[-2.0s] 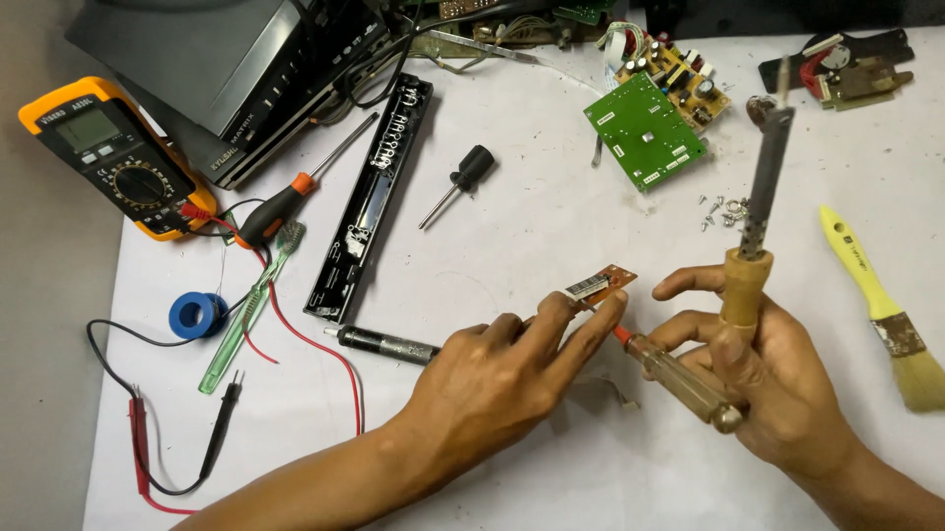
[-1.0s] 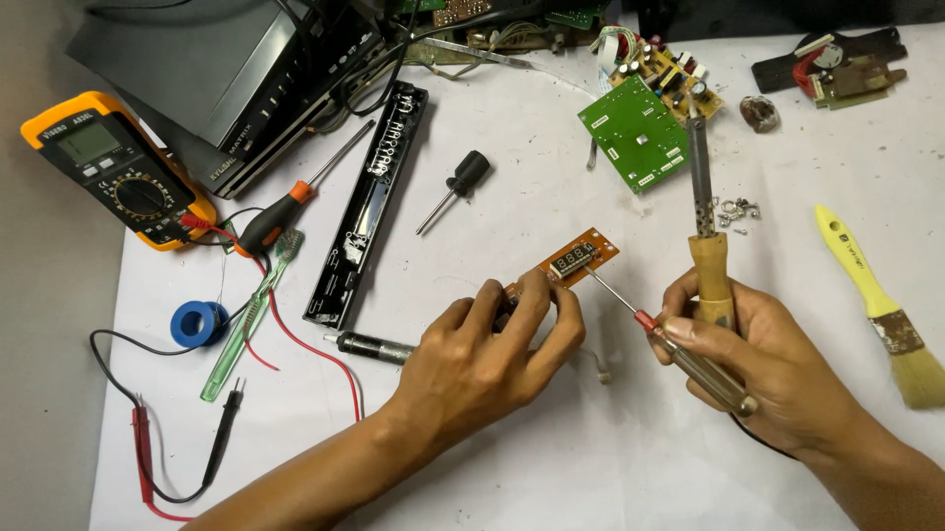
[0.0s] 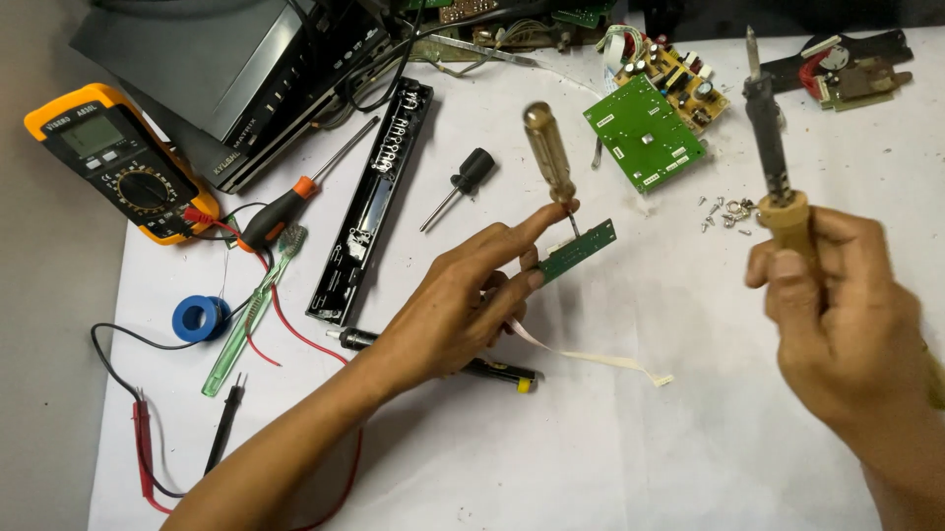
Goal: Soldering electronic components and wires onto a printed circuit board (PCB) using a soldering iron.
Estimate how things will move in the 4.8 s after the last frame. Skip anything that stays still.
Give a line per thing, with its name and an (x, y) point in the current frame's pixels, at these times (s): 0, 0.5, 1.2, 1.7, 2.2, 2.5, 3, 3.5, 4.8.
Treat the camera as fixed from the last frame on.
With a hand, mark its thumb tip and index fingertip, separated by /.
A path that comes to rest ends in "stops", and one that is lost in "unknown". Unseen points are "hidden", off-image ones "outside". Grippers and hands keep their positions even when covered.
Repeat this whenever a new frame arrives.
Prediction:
narrow green and orange display circuit board with ribbon cable: (551, 265) (533, 275) stops
clear-handled screwdriver with red collar: (558, 177) (509, 164) stops
soldering iron with wooden handle: (786, 214) (767, 251) (745, 257) (739, 257) (743, 258) (742, 257) (748, 261) (746, 265) (739, 270)
left hand: (535, 276)/(566, 202) (531, 273)/(544, 196) stops
right hand: (781, 253)/(778, 222) (813, 266)/(819, 237) (789, 268)/(788, 240) (785, 268)/(783, 237) (789, 269)/(785, 238) (787, 271)/(784, 238) (795, 273)/(791, 240) (794, 278)/(788, 243) (787, 280)/(781, 252)

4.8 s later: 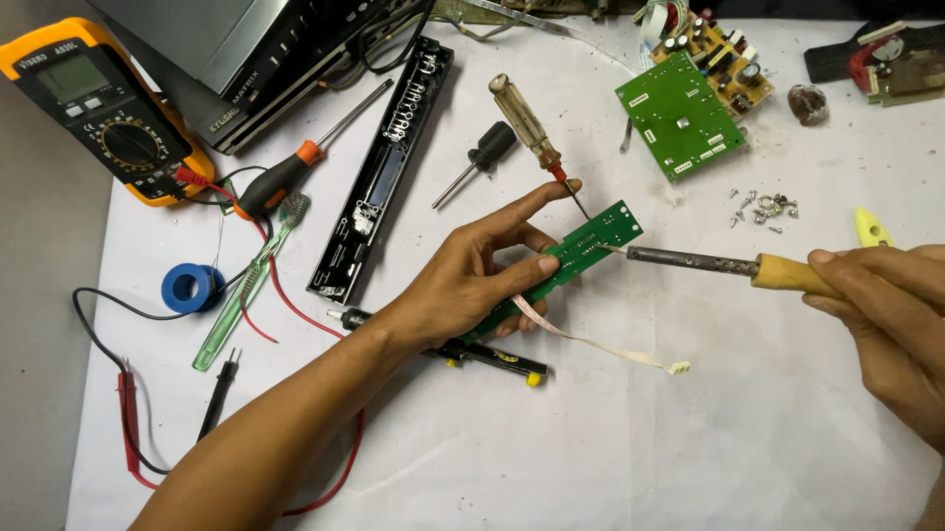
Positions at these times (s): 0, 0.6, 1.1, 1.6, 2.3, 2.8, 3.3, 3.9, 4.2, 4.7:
narrow green and orange display circuit board with ribbon cable: (558, 265) (558, 266) (560, 266) (560, 267) (560, 265) (542, 238) (546, 232) (560, 246) (608, 295) (619, 307)
clear-handled screwdriver with red collar: (540, 146) (541, 146) (543, 147) (545, 149) (539, 149) (522, 200) (638, 348) stops
soldering iron with wooden handle: (769, 271) (769, 271) (763, 274) (758, 277) (788, 260) (736, 218) outside outside outside outside
left hand: (555, 264)/(571, 184) (555, 264)/(571, 184) (556, 266)/(575, 186) (556, 267)/(573, 187) (557, 266)/(574, 187) (526, 248)/(551, 200) (529, 248)/(556, 199) (555, 271)/(549, 246) (571, 295)/(589, 303) (600, 312)/(616, 310)
right hand: (820, 286)/(820, 256) (823, 287)/(822, 256) (816, 286)/(817, 258) (810, 284)/(811, 261) (847, 280)/(844, 245) (769, 246)/(784, 219) outside outside (686, 307)/(694, 254) (650, 314)/(649, 296)

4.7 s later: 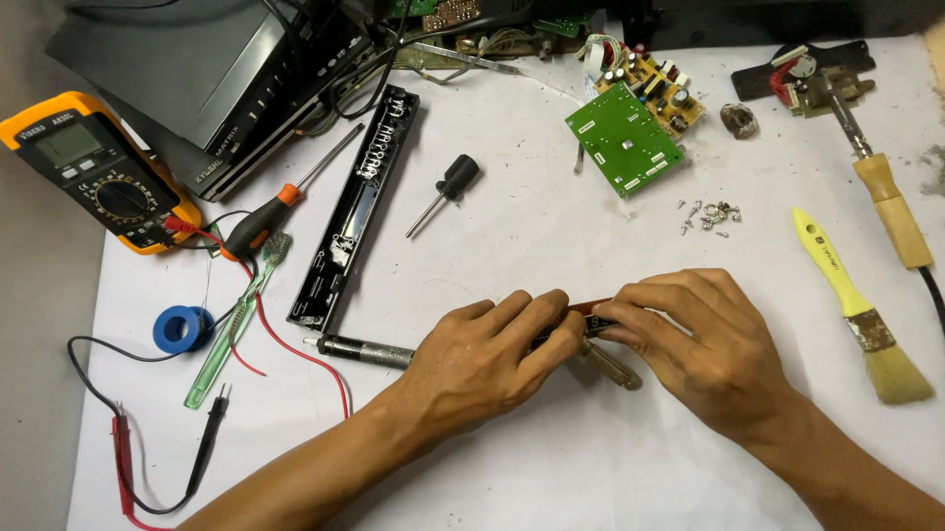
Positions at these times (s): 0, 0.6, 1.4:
narrow green and orange display circuit board with ribbon cable: (576, 314) (574, 319) (492, 260)
left hand: (558, 319)/(571, 317) (546, 311)/(560, 318) (482, 273)/(511, 249)
right hand: (607, 319)/(603, 302) (605, 330)/(611, 305) (897, 178)/(870, 227)

